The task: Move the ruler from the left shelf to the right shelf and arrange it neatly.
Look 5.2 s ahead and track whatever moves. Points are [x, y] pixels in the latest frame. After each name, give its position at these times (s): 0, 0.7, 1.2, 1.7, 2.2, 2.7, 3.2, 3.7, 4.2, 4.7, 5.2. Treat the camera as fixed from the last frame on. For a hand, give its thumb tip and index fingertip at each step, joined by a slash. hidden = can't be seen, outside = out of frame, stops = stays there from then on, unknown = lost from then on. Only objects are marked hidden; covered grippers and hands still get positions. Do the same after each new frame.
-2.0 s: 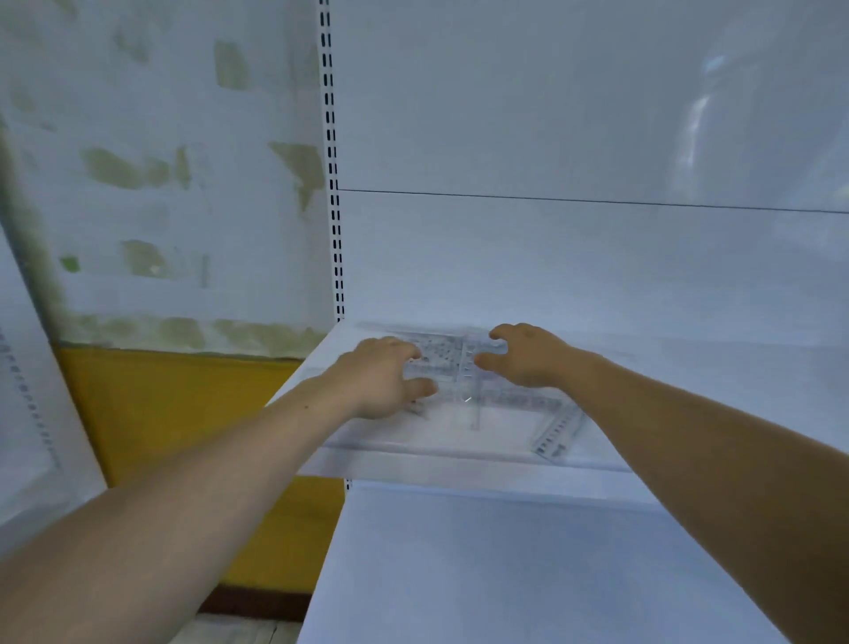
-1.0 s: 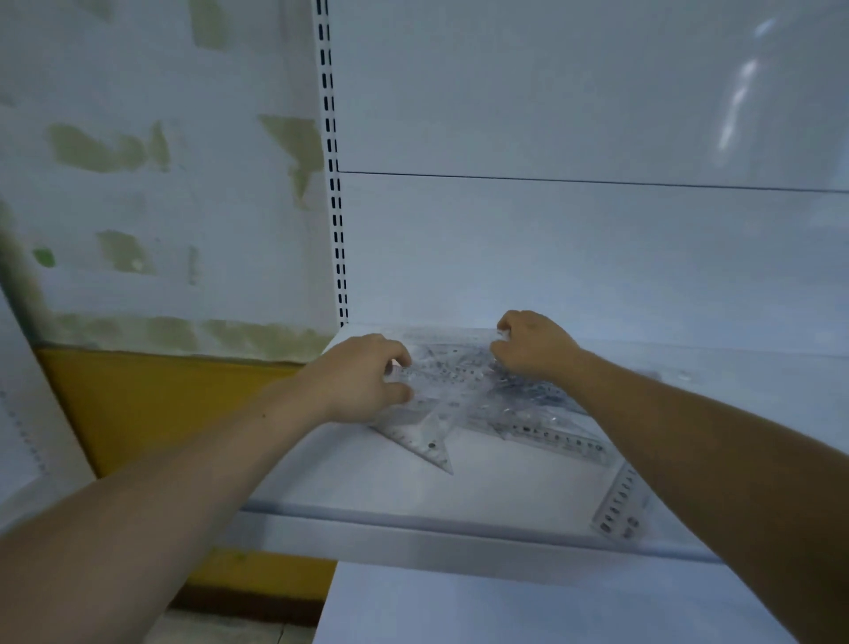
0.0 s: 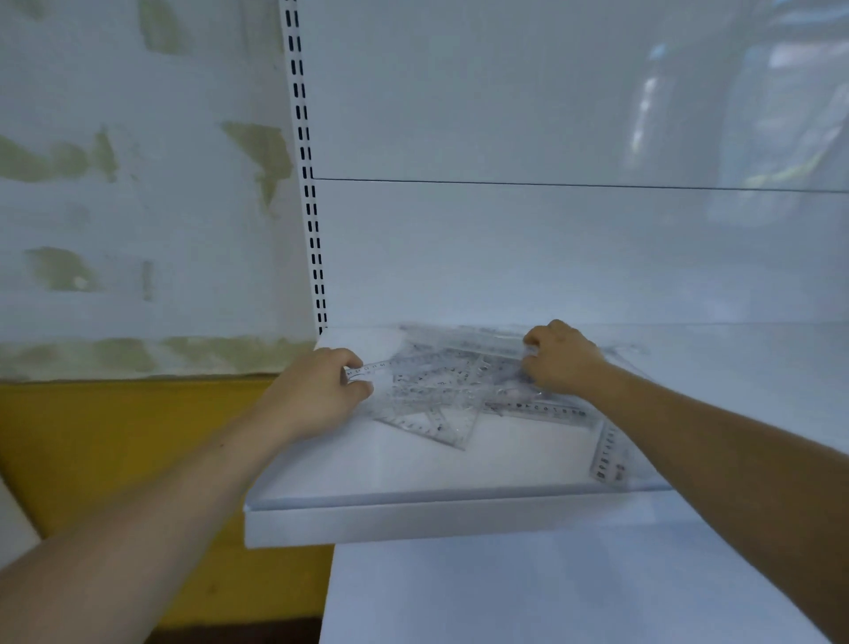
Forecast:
clear ruler with fine markings: [405, 368] [433, 371] [420, 359] [560, 345] outside outside outside outside outside outside outside
clear plastic ruler: [467, 340] [476, 333] [476, 335] [638, 288] outside outside outside outside outside stops
left hand: [372, 375]/[362, 356] [390, 379]/[382, 363] [382, 375]/[369, 358] [519, 352]/[511, 330] outside outside outside outside outside outside outside
right hand: [525, 356]/[527, 340] [555, 337]/[546, 319] [531, 339]/[542, 346] [663, 318]/[666, 306] outside outside outside outside outside outside outside

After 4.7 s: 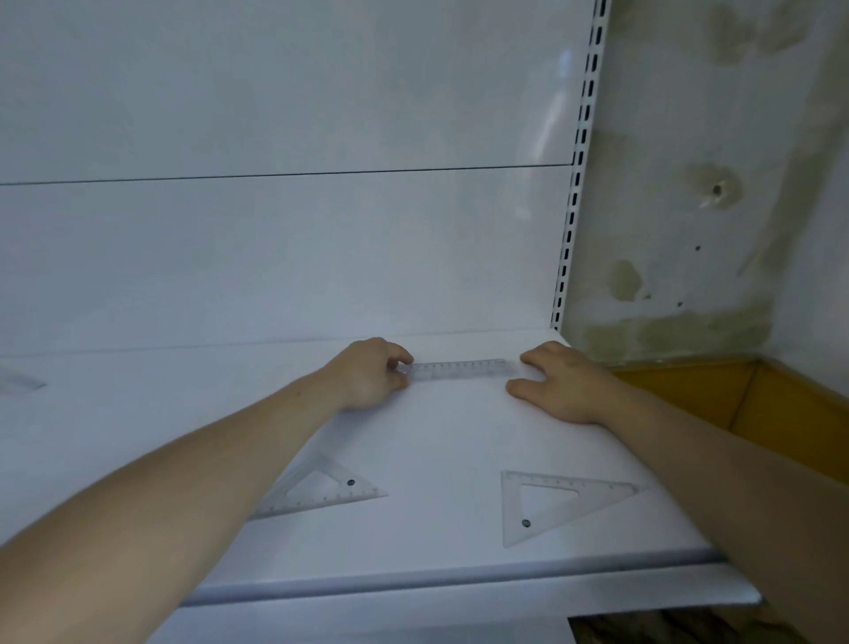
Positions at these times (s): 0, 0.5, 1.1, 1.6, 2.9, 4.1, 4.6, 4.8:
clear ruler with fine markings: [455, 369] [394, 375] stops
clear plastic ruler: hidden hidden hidden hidden outside [346, 470] [390, 410] [389, 402]
clear plastic ruler: hidden hidden hidden hidden outside [440, 447] [450, 358] [418, 368]
left hand: [406, 374]/[408, 355] [333, 410]/[332, 373] outside outside outside [275, 474]/[316, 423] [327, 418]/[343, 389] [326, 415]/[338, 387]
right hand: [505, 379]/[519, 351] [387, 359]/[406, 327] outside outside outside [476, 510]/[516, 450] [478, 372]/[490, 353] [458, 370]/[459, 353]

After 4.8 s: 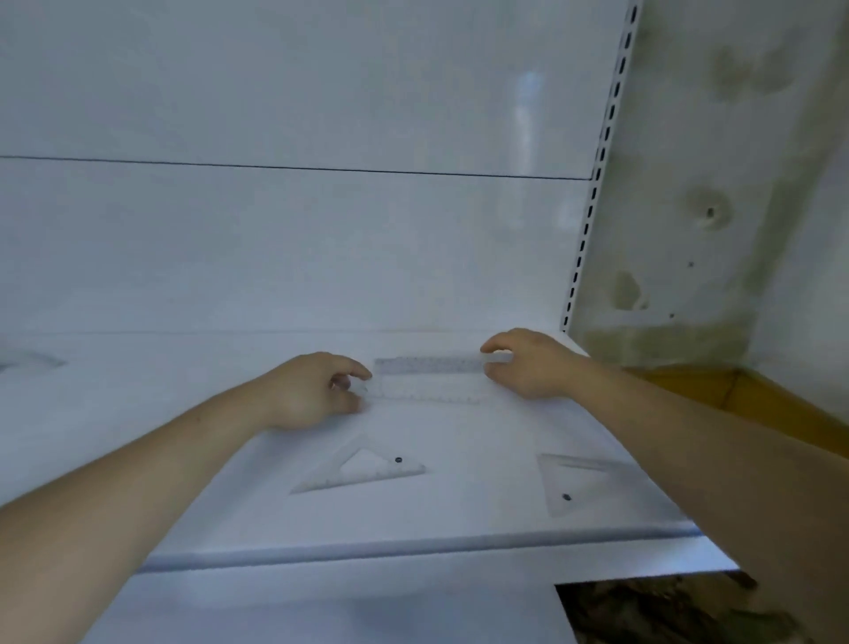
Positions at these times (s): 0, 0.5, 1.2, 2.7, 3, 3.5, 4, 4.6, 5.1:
clear plastic ruler: [422, 390] [419, 363] [478, 364] hidden hidden hidden hidden hidden hidden
clear plastic ruler: [444, 361] [454, 364] [489, 366] hidden hidden hidden hidden hidden hidden
left hand: [364, 400]/[371, 375] [374, 380]/[375, 357] [430, 368]/[431, 347] outside outside outside outside outside outside
right hand: [484, 365]/[482, 349] [494, 371]/[500, 338] [528, 376]/[538, 352] outside outside outside outside outside outside

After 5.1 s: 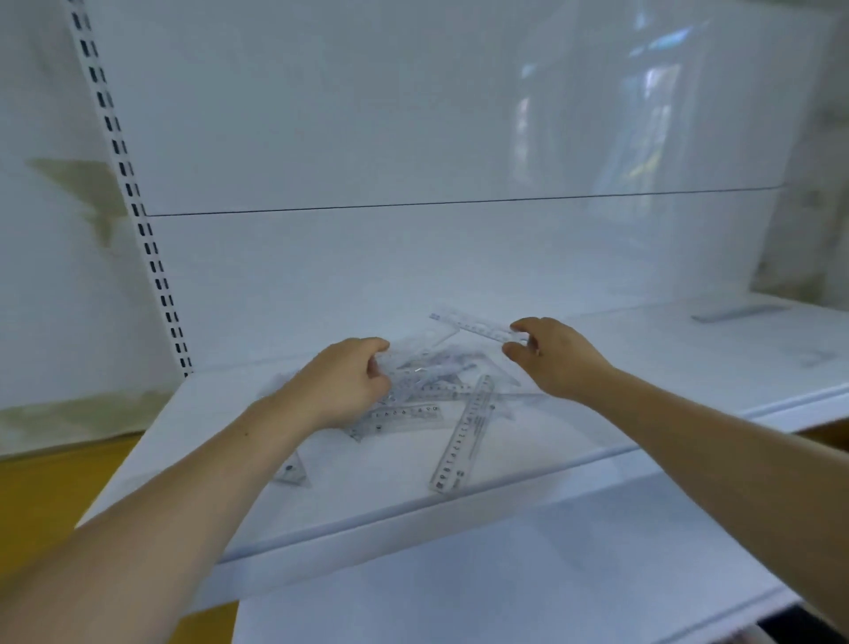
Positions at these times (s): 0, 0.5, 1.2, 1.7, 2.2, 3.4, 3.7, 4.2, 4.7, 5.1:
clear plastic ruler: [418, 351] [811, 367] outside [785, 323] [756, 325] [744, 310] hidden hidden hidden hidden
clear plastic ruler: [480, 328] outside outside [795, 297] [746, 308] [746, 310] hidden hidden hidden hidden
left hand: [391, 371]/[389, 337] [757, 381]/[748, 346] outside/[844, 326] [757, 332]/[747, 321] [743, 335]/[728, 322] [748, 316]/[714, 302] [729, 326]/[694, 313] [600, 421]/[555, 409] [388, 405]/[379, 395] [342, 421]/[318, 391]
right hand: [505, 340]/[511, 324] outside outside [805, 305]/[790, 297] [748, 312]/[723, 305] [766, 303]/[736, 287] [711, 314]/[672, 298] [592, 396]/[535, 369] [411, 383]/[388, 370] [361, 387]/[347, 366]

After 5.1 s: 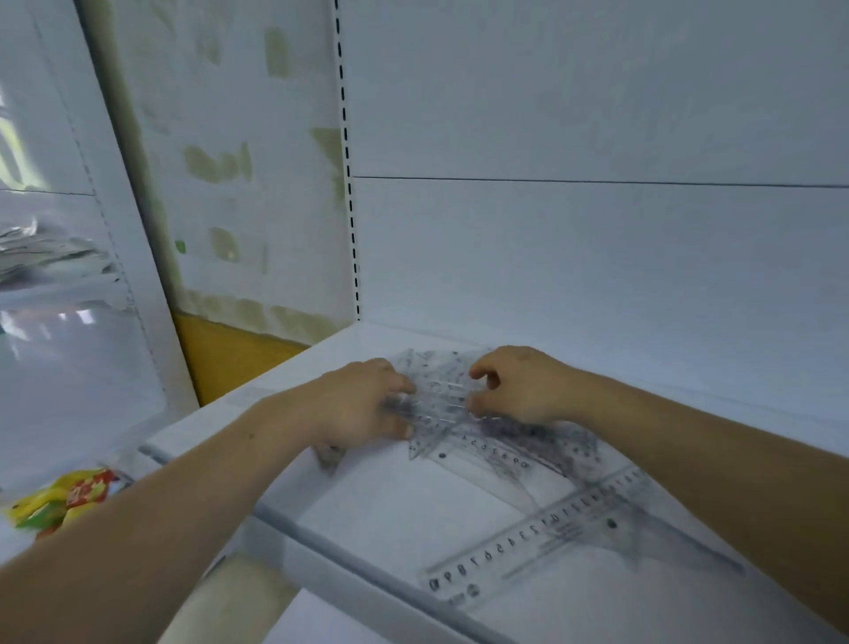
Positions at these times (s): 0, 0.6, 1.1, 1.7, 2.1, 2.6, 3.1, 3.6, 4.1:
clear stencil ruler: hidden [440, 408] [396, 353] outside hidden hidden hidden outside outside
clear stencil ruler: hidden [495, 386] [485, 336] outside hidden hidden hidden outside outside
left hand: [418, 428]/[420, 382] [391, 395]/[409, 373] [355, 376]/[370, 329] outside/[690, 564] unknown
right hand: [459, 400]/[468, 368] [512, 413]/[531, 380] [521, 368]/[540, 325] unknown

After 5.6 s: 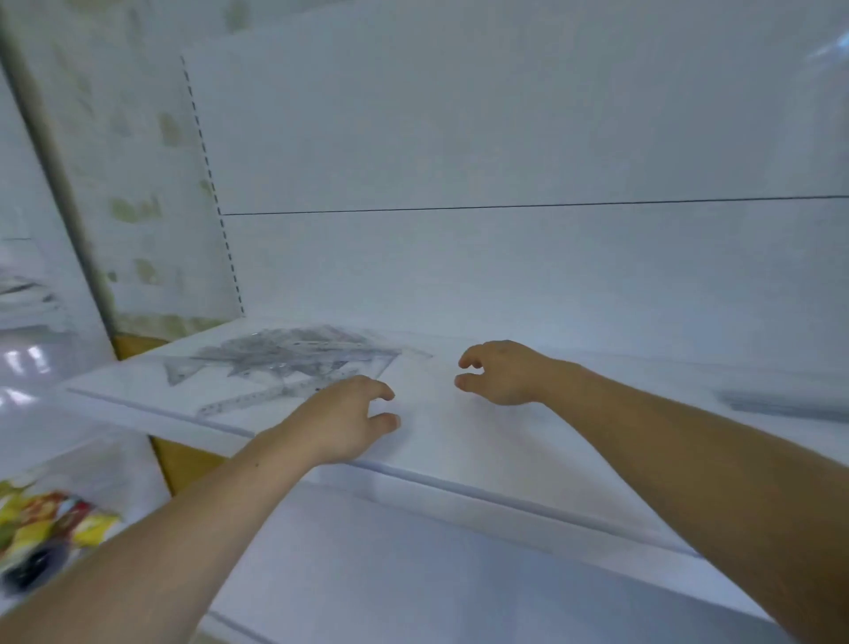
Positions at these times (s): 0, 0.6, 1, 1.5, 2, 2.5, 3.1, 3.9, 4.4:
clear ruler with bold black numbers: [255, 398] [282, 382] [273, 360] [212, 341] [302, 378] outside outside outside outside
clear stencil ruler: hidden [298, 346] [295, 342] [303, 309] [445, 353] outside outside [808, 398] [829, 408]
left hand: [401, 413]/[396, 389] [262, 393]/[263, 384] [249, 368]/[264, 357] [216, 353]/[234, 332] [313, 389]/[336, 359] [727, 635]/[753, 562] outside [805, 459]/[804, 435] [782, 434]/[780, 410]
right hand: [454, 377]/[459, 362] [316, 354]/[329, 335] [310, 341]/[321, 334] [299, 317]/[315, 294] [437, 386]/[466, 340] outside outside outside/[836, 381] outside

